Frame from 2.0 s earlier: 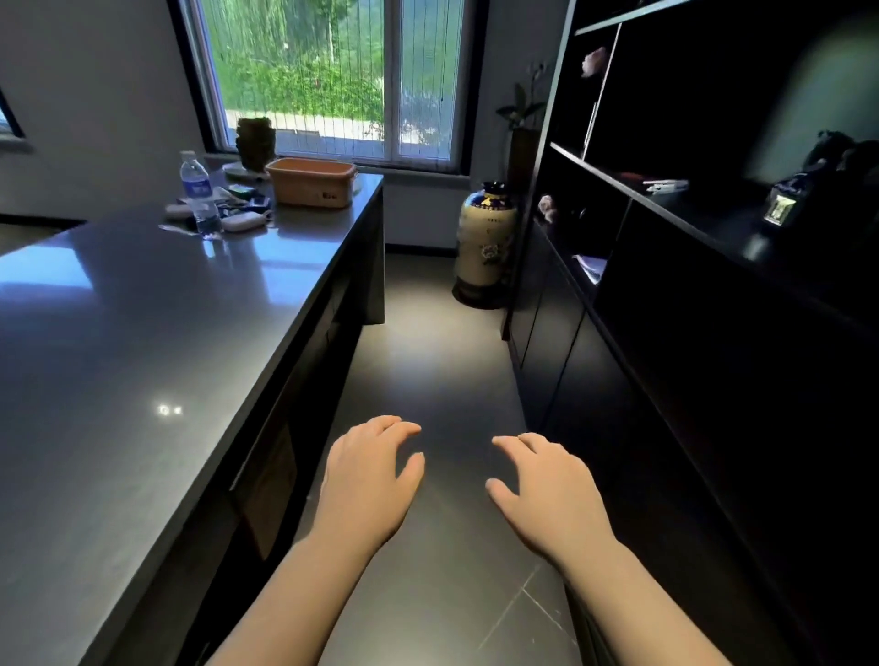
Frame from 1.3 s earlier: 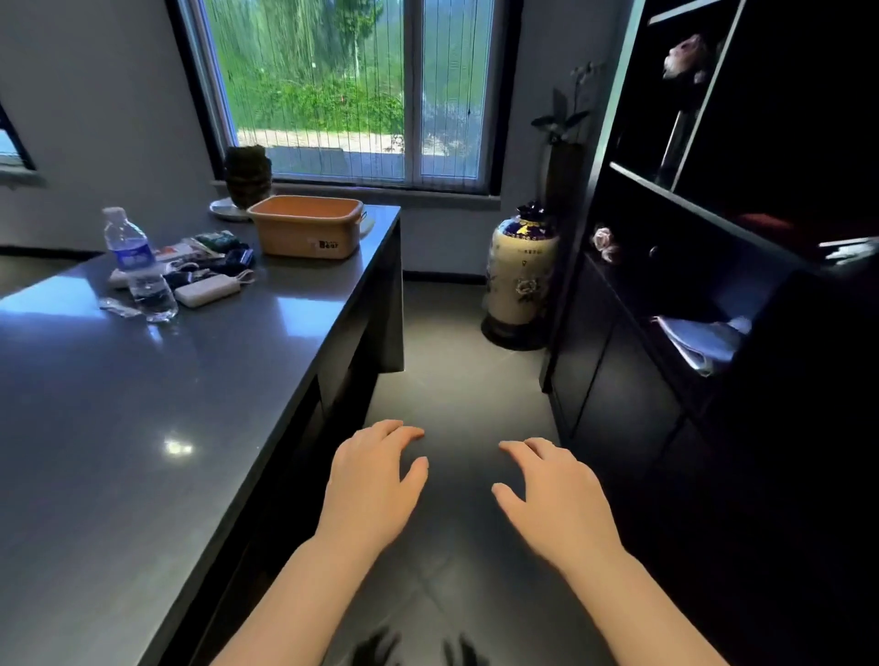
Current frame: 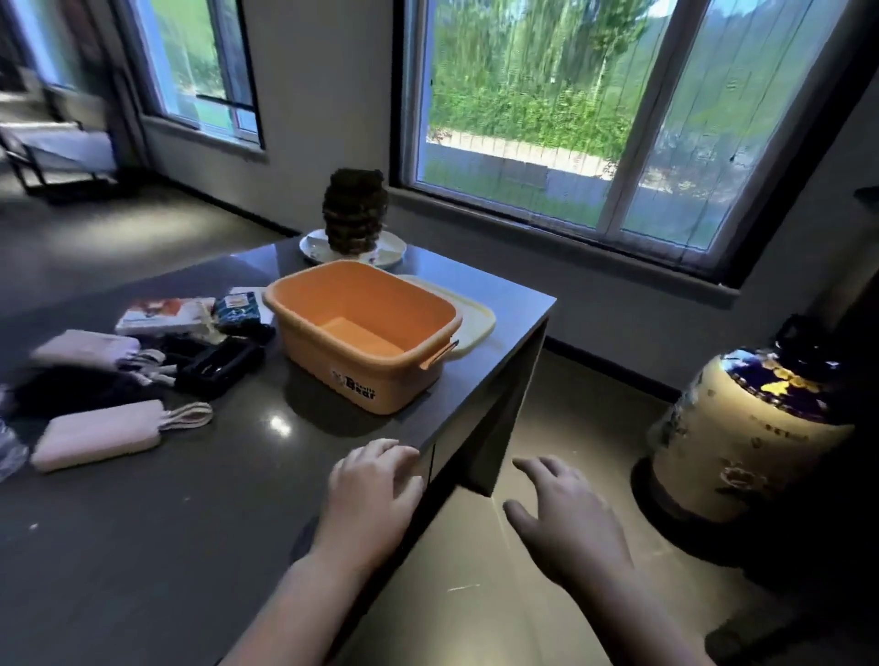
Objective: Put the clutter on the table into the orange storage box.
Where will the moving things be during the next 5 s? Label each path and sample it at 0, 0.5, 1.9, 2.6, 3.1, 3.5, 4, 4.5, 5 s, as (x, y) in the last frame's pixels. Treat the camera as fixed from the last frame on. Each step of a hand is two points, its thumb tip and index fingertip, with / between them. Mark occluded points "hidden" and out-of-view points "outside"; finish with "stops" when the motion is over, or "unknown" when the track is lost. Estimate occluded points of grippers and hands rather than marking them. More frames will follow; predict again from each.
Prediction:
thick black power bank with strap: (220, 367) (220, 367) (211, 388) (314, 267) (330, 340) (332, 284) stops
plain pink power bank: (100, 434) (100, 434) (116, 440) (164, 434) (243, 294) (292, 241) (310, 246) (334, 265) (323, 325)
left hand: (419, 473)/(421, 448) (279, 414)/(271, 397) (160, 441)/(112, 422) (198, 427)/(137, 421) (265, 306)/(209, 273) (316, 267)/(270, 220) (326, 265)/(296, 252) (306, 272)/(286, 265) (293, 308)/(280, 289)
right hand: (505, 490)/(508, 448) (326, 411)/(316, 381) (234, 397)/(197, 370) (293, 278)/(316, 261) (299, 342)/(327, 327) (300, 235)/(290, 261) (309, 238)/(305, 254) (312, 276)/(330, 277) (296, 341)/(322, 321)

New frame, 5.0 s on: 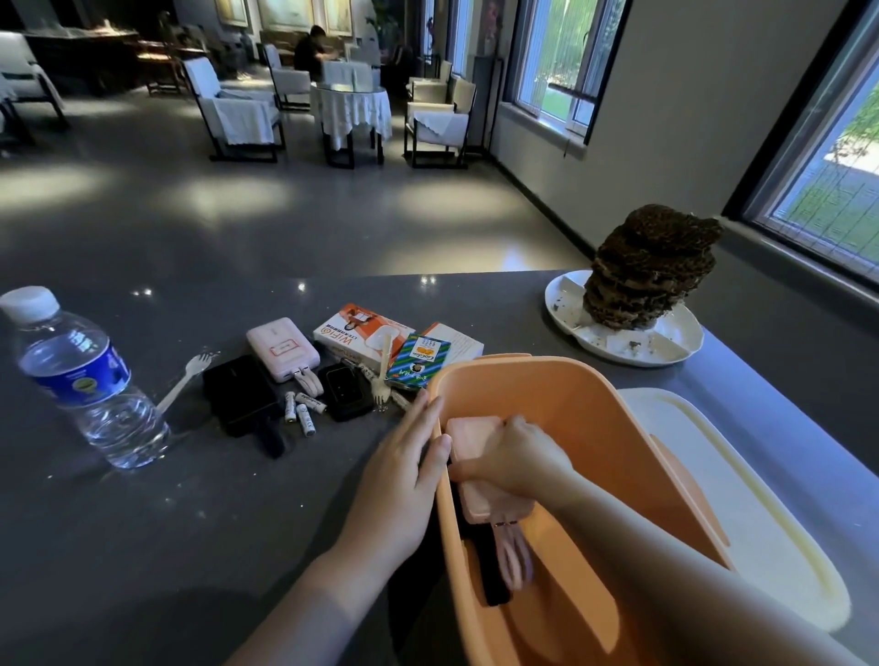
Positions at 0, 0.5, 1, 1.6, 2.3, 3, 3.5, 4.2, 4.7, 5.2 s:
plain pink power bank: (486, 467) (485, 497) stops
pink power bank with red label: (283, 347) (283, 347) (283, 347) (274, 343) (320, 292) (482, 444) (488, 453) stops
flat black power bank with strap: (243, 393) (243, 393) (243, 393) (238, 386) (248, 364) (433, 368) (509, 379) (532, 391) (561, 413) (549, 460)
left hand: (447, 436)/(449, 391) (350, 451)/(337, 411) (279, 388)/(231, 364) (273, 394)/(224, 358) (284, 378)/(232, 327) (491, 403)/(429, 316) (549, 427)/(498, 316) (533, 400)/(519, 364) (532, 436)/(507, 357) (492, 428)/(485, 368)
right hand: (441, 466)/(505, 429) (477, 364)/(478, 350) (284, 346)/(299, 328) (264, 367)/(297, 334) (307, 311)/(331, 277) (464, 453)/(498, 415) (527, 371)/(544, 352) (555, 363)/(566, 347) (535, 413)/(580, 380) (527, 468)/(554, 441)

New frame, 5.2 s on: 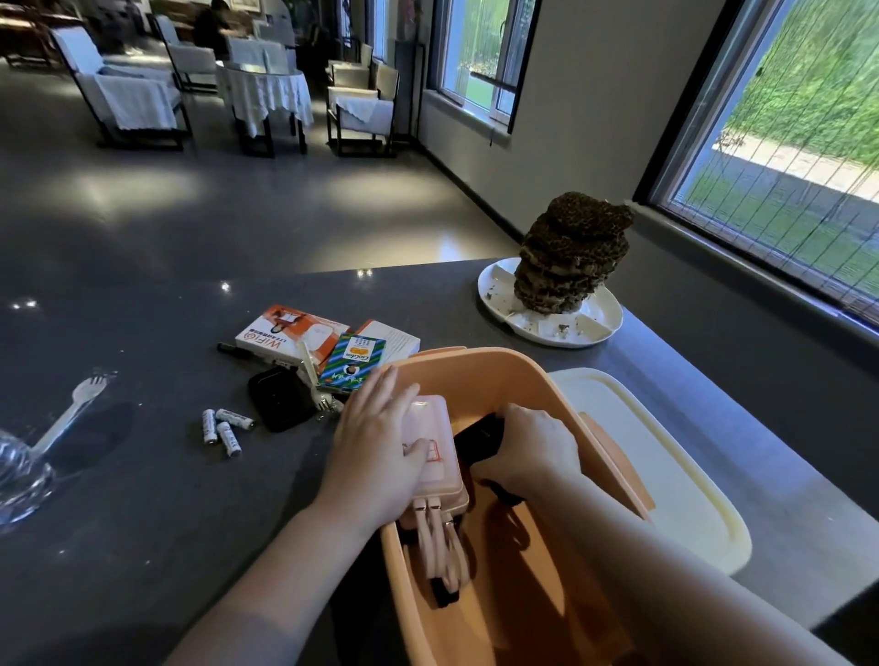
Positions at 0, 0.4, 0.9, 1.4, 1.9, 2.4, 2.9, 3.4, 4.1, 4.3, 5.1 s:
flat black power bank with strap: (492, 450) (490, 457) (501, 488) stops
green and blue striped box: (352, 361) (352, 361) (352, 361) (341, 364) (341, 349) (491, 371) (487, 447) stops
small white battery: (235, 419) (235, 419) (235, 419) (235, 419) (238, 421) (296, 358) (445, 402) (467, 423) hidden hidden hidden
left hand: (433, 427)/(421, 366) (438, 432)/(433, 384) (306, 415)/(304, 386) (268, 445)/(223, 394) (260, 421)/(230, 404) (327, 371)/(295, 336) (466, 425)/(446, 364) (479, 459)/(468, 387) (472, 480)/(434, 395) (467, 482)/(435, 400) (210, 458)/(197, 408)
right hand: (471, 461)/(496, 431) (469, 443)/(486, 426) (409, 368)/(402, 350) (309, 367)/(354, 328) (317, 366)/(361, 321) (481, 413)/(483, 349) (483, 426)/(490, 408) (469, 432)/(469, 432) (455, 418)/(463, 434) (463, 420)/(463, 422) (250, 456)/(236, 423)

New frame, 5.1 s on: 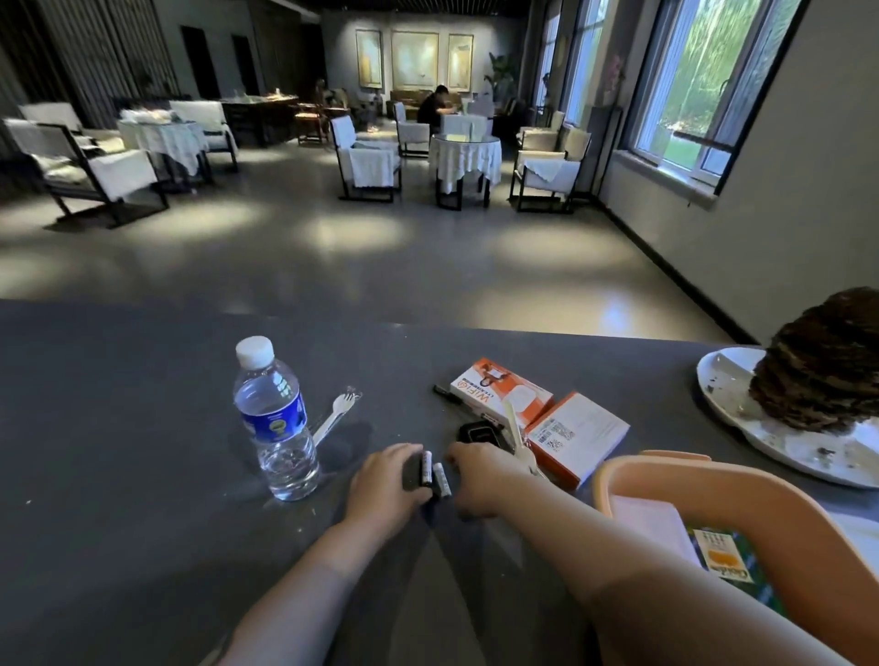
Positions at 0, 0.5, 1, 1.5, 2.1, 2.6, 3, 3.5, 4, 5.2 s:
small white battery: (427, 467) (428, 464) (663, 495) (688, 526) (745, 552) (709, 569) (705, 573) hidden hidden hidden
small white battery: (441, 479) (451, 453) (718, 550) hidden hidden hidden hidden hidden hidden hidden
small black pocket wifi device: (481, 437) (481, 437) (481, 437) (481, 437) (481, 437) (481, 437) (481, 437) (481, 437) (492, 452) (535, 449)
white and orange box with QR codes: (577, 437) (577, 437) (577, 437) (577, 437) (577, 437) (577, 437) (577, 437) (577, 437) (577, 437) (704, 416)
left hand: (428, 495)/(422, 444) (435, 479)/(429, 443) (670, 536)/(665, 470) (697, 563)/(688, 495) (743, 588)/(753, 490) (695, 572)/(696, 516) (699, 569)/(701, 515) (590, 503)/(606, 480) (508, 477)/(494, 433) (592, 504)/(540, 405)
right hand: (466, 507)/(454, 469) (446, 477)/(453, 436) (730, 583)/(722, 529) (673, 572)/(667, 529) (726, 555)/(734, 520) (702, 586)/(705, 558) (699, 573)/(694, 559) (694, 493)/(689, 484) (575, 417)/(573, 402) (687, 476)/(703, 350)

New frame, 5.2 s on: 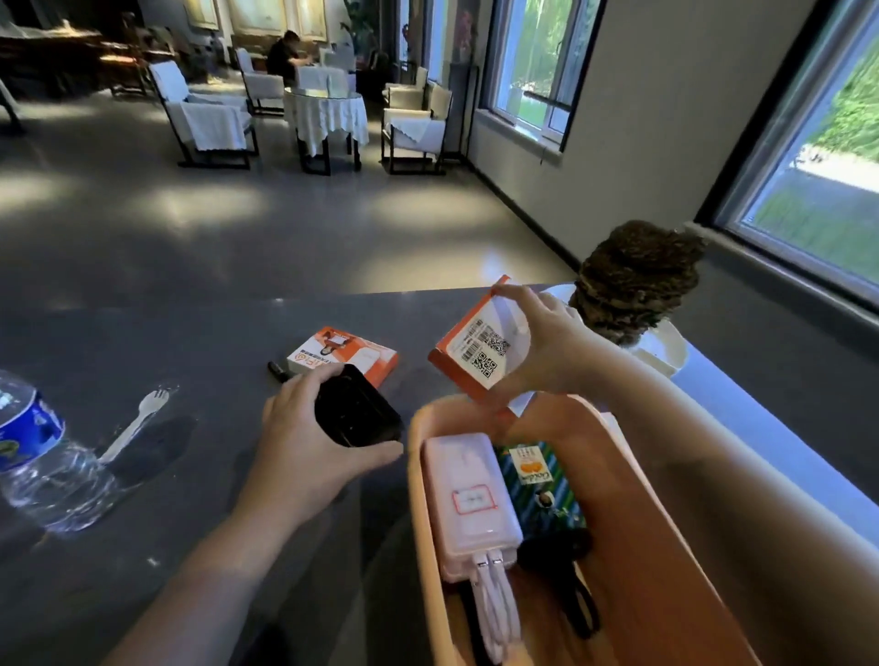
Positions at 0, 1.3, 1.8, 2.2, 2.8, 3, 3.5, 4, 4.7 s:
small black pocket wifi device: (357, 409) (493, 480) (502, 488) (510, 503) (542, 517) (559, 511) (541, 487) stops
white and orange box with QR codes: (488, 347) outside outside outside outside stops
wrapped plastic fork: (355, 406) (355, 406) (355, 406) (355, 406) (355, 406) (355, 406) (355, 406) (355, 406) (336, 398)
left hand: (398, 452)/(346, 364) (538, 542)/(489, 420) (544, 552)/(497, 429) (555, 566)/(506, 441) (585, 594)/(540, 442) (607, 598)/(568, 435) (496, 503)/(479, 434) (357, 484)/(348, 455) (350, 414)/(320, 378)
right hand: (480, 406)/(496, 287) outside/(540, 558) outside/(548, 642) outside (582, 559)/(554, 548) (552, 512)/(552, 484) (552, 476)/(566, 464) (485, 408)/(474, 389) (340, 362)/(351, 337)

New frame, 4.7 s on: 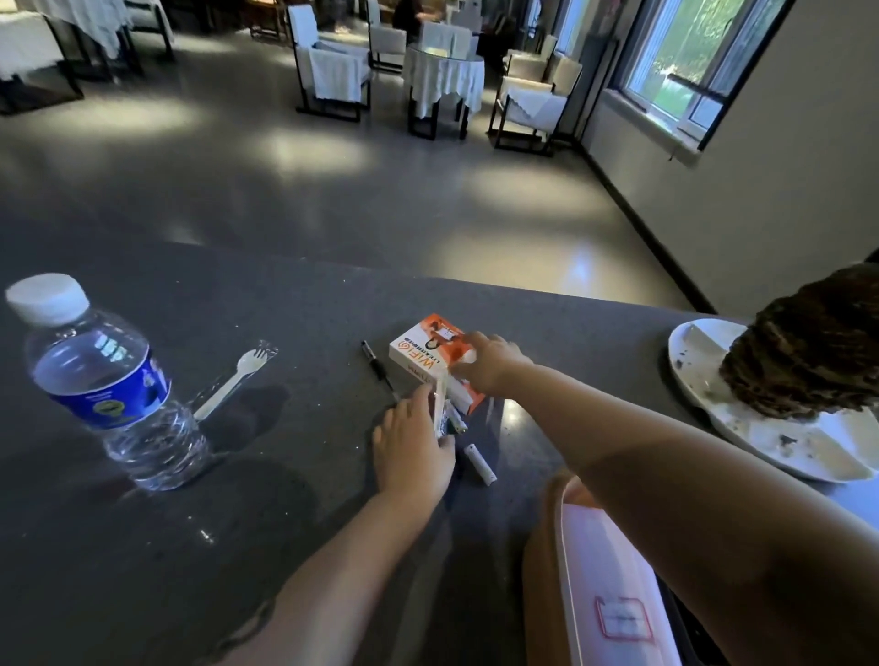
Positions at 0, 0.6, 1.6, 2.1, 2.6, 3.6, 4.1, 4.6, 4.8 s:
orange and white WiFi box: (439, 360) (453, 356) outside outside stops
wrapped plastic fork: (439, 405) (401, 414) (587, 536) (781, 663) (849, 647) hidden hidden hidden hidden
small white battery: (455, 417) (455, 417) (455, 417) (455, 417) (455, 417) (455, 417) (424, 445) (472, 467) (622, 539)
small white battery: (479, 464) (479, 464) (479, 464) (479, 464) (479, 464) (479, 464) (512, 436) (562, 391) (782, 608)
left hand: (451, 428)/(425, 378) (397, 440)/(393, 398) unknown
right hand: (448, 363)/(462, 334) (471, 328)/(486, 319) outside outside (861, 613)/(877, 600) (523, 449)/(512, 415) (484, 481)/(470, 435) (562, 405)/(561, 362) (765, 620)/(778, 565)

